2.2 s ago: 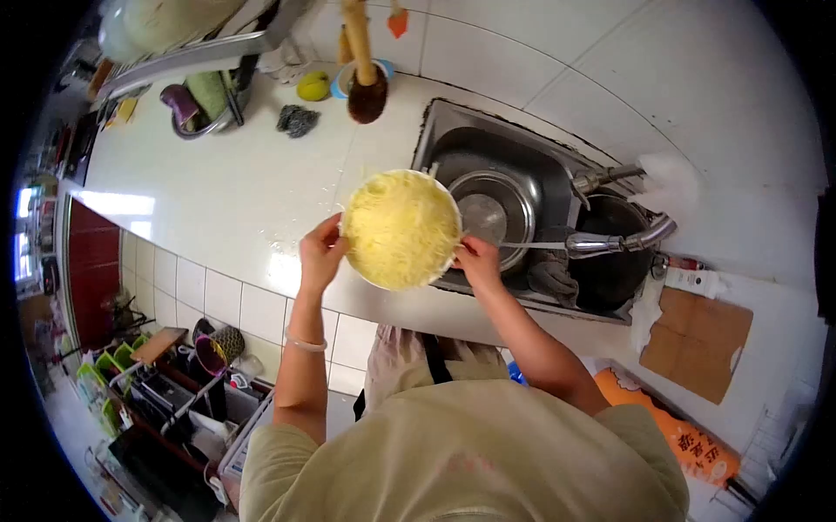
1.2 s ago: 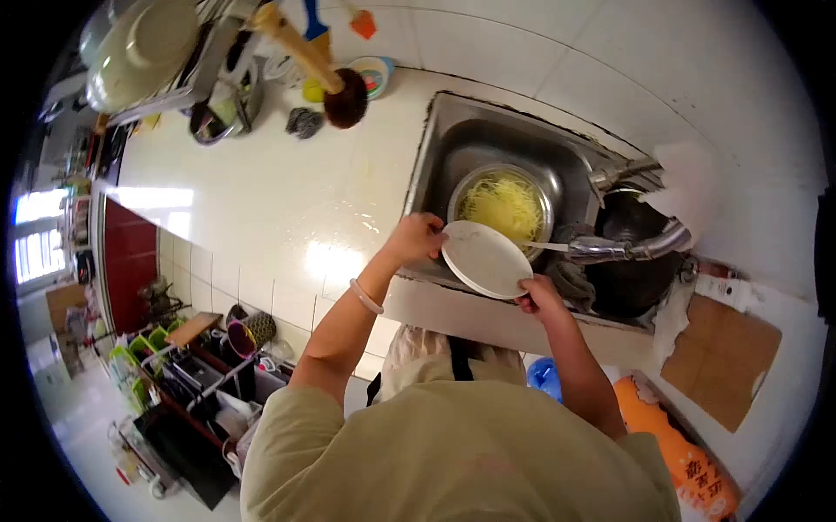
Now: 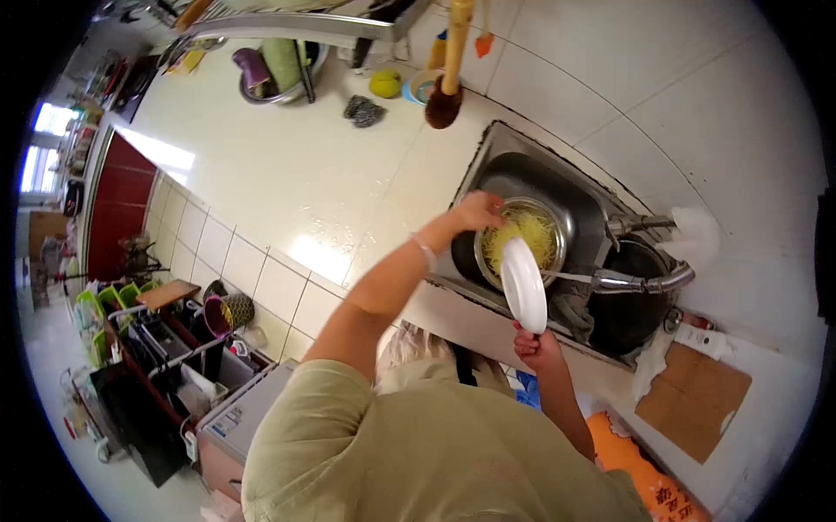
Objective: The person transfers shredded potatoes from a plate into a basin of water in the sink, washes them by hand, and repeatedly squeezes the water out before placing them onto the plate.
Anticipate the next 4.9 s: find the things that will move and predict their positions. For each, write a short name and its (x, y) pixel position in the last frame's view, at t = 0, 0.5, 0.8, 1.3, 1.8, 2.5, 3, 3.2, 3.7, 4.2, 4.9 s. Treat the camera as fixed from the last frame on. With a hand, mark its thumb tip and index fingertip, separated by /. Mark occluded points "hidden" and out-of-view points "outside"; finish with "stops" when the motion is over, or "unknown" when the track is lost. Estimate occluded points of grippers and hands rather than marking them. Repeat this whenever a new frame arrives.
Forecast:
white plate: (524, 284) (414, 228) (388, 215) stops
chrome faucet spout: (637, 284) (637, 284) (637, 284) (637, 284) (637, 284) (629, 265) (634, 281) stops
left hand: (504, 219)/(498, 212) (342, 211)/(345, 213) (342, 233)/(344, 233) (470, 224)/(474, 217) (511, 237)/(497, 229) (506, 238)/(492, 236) (509, 232)/(493, 230) (521, 228)/(501, 231) (514, 249)/(520, 224) (535, 239)/(534, 230) (526, 243)/(518, 232)
right hand: (528, 322)/(518, 325) (450, 251)/(453, 244) (421, 231)/(427, 225) (471, 250)/(473, 241) (533, 261)/(547, 246) (592, 266)/(610, 246) (540, 249)/(555, 237) (525, 239)/(534, 242) (542, 247)/(549, 238) (544, 238)/(547, 236) (534, 247)/(541, 240)

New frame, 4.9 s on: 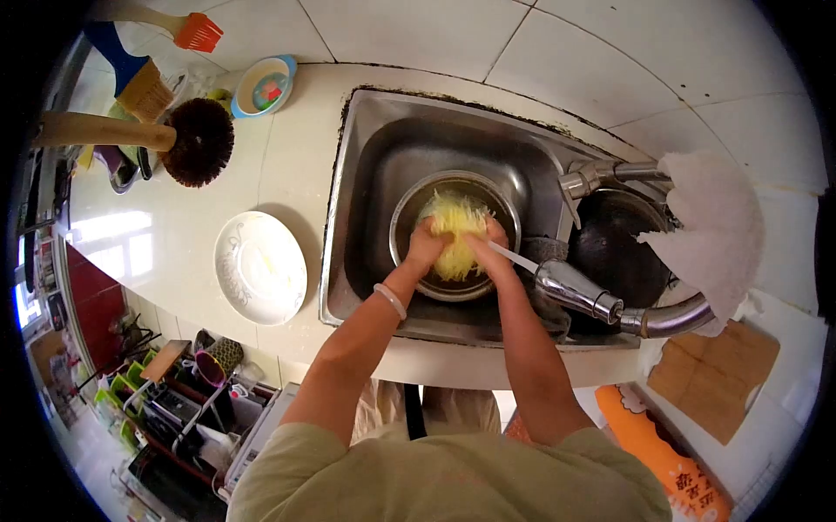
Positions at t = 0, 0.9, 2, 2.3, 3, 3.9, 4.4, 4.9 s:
left hand: (453, 233)/(444, 217) (452, 237)/(433, 214) (449, 224)/(422, 205) (453, 212)/(438, 209) (442, 220)/(427, 223) (456, 256)/(463, 227) (441, 244)/(426, 223) (448, 242)/(444, 221)
right hand: (467, 235)/(479, 219) (475, 239)/(488, 227) (445, 227)/(463, 197) (475, 222)/(488, 228) (462, 229)/(476, 215) (478, 241)/(481, 222) (490, 231)/(496, 227) (464, 245)/(469, 228)

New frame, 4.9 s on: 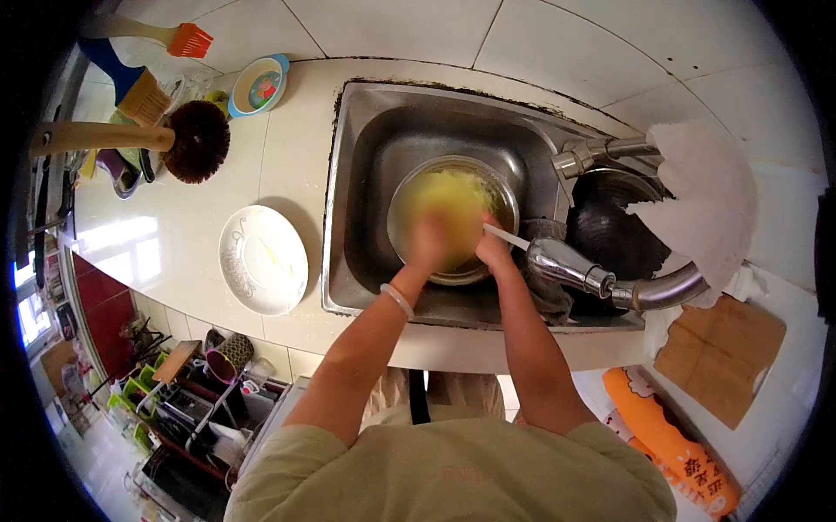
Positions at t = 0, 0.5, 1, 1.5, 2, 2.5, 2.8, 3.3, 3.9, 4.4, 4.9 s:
left hand: (446, 227)/(441, 206) (444, 237)/(453, 203) (450, 257)/(450, 239) (447, 237)/(424, 204) (456, 218)/(459, 184) (459, 239)/(458, 205) (444, 251)/(441, 241) (484, 243)/(488, 235) (457, 220)/(449, 195) (462, 227)/(451, 182) (465, 234)/(455, 183)
right hand: (462, 229)/(467, 212) (469, 227)/(472, 198) (463, 257)/(465, 249) (474, 221)/(489, 193) (465, 210)/(462, 192) (476, 233)/(475, 205) (465, 262)/(461, 248) (555, 222)/(545, 217) (519, 215)/(511, 208) (473, 196)/(469, 205) (460, 205)/(479, 200)

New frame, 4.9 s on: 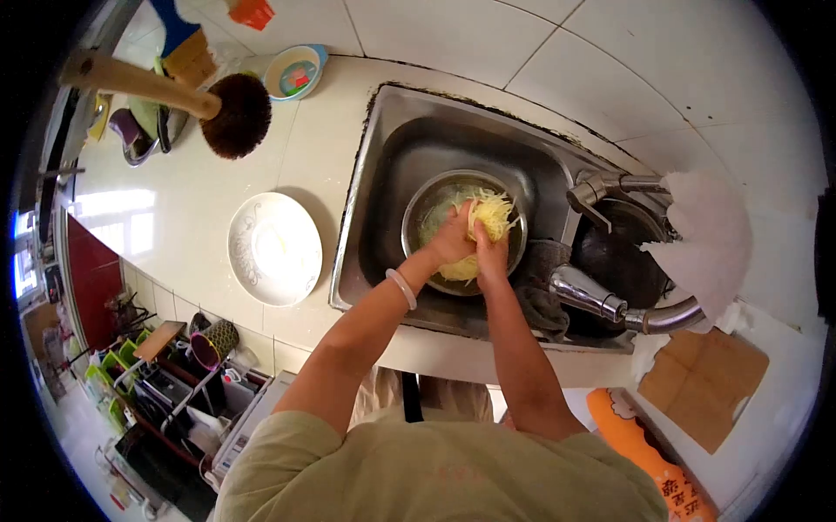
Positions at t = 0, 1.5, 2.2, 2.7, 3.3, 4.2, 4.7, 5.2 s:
shredded potatoes: (475, 231) (497, 231) (269, 237) (275, 252) (269, 252) (274, 247) stops
left hand: (478, 247)/(474, 197) (489, 252)/(478, 201) (256, 255)/(219, 233) (249, 271)/(227, 239) (283, 319)/(250, 258) (294, 307)/(268, 256) (455, 220)/(459, 193) (458, 226)/(452, 215)
right hand: (478, 219)/(493, 216) (487, 230)/(503, 215) (234, 254)/(252, 223) (249, 247)/(252, 218) (261, 257)/(250, 232) (442, 251)/(441, 241) (470, 216)/(468, 191) (471, 230)/(470, 219)

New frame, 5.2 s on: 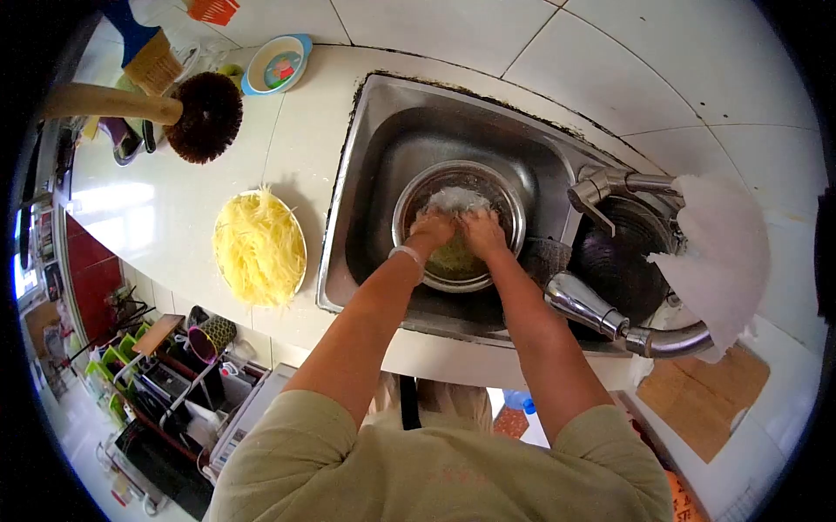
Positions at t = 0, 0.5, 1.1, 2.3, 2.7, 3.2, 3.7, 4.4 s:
left hand: (453, 222)/(448, 210) (454, 229)/(451, 236) (490, 260)/(486, 245) (187, 264)/(207, 245) (162, 287)/(189, 263) (205, 266)/(201, 247) (436, 227)/(442, 213) (445, 244)/(444, 235)
right hand: (467, 227)/(465, 215) (460, 232)/(450, 235) (512, 267)/(506, 261) (208, 246)/(219, 231) (196, 251)/(210, 232) (224, 277)/(223, 267) (475, 221)/(471, 206) (461, 239)/(456, 231)

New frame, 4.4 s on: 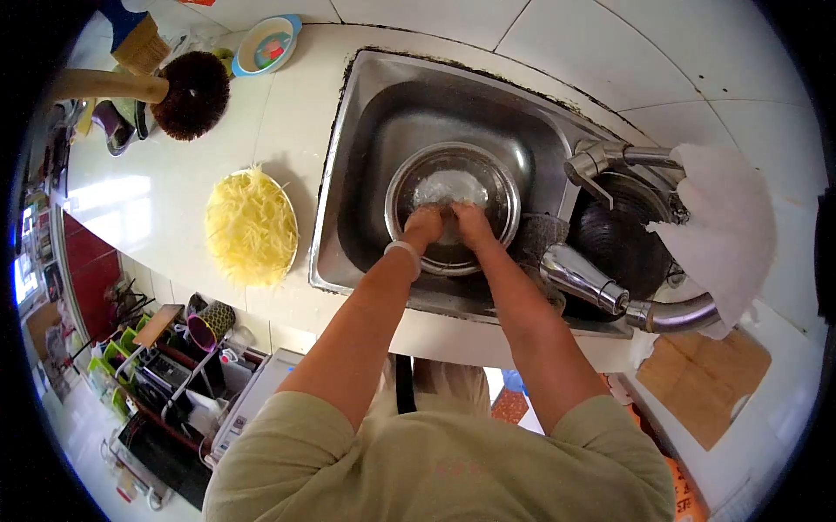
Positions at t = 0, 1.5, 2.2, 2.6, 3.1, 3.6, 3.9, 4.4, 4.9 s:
left hand: (439, 221)/(439, 212) (340, 223)/(351, 235) (211, 274)/(194, 244) (194, 265)/(185, 260) (191, 243)/(193, 255) (199, 254)/(196, 253) (158, 269)/(160, 271) (377, 231)/(384, 221) (433, 231)/(446, 205)
right hand: (456, 216)/(451, 207) (448, 270)/(447, 266) (238, 262)/(230, 252) (221, 258)/(212, 245) (248, 271)/(245, 262) (263, 268)/(260, 261) (294, 253)/(290, 247) (463, 218)/(464, 204) (453, 236)/(451, 197)

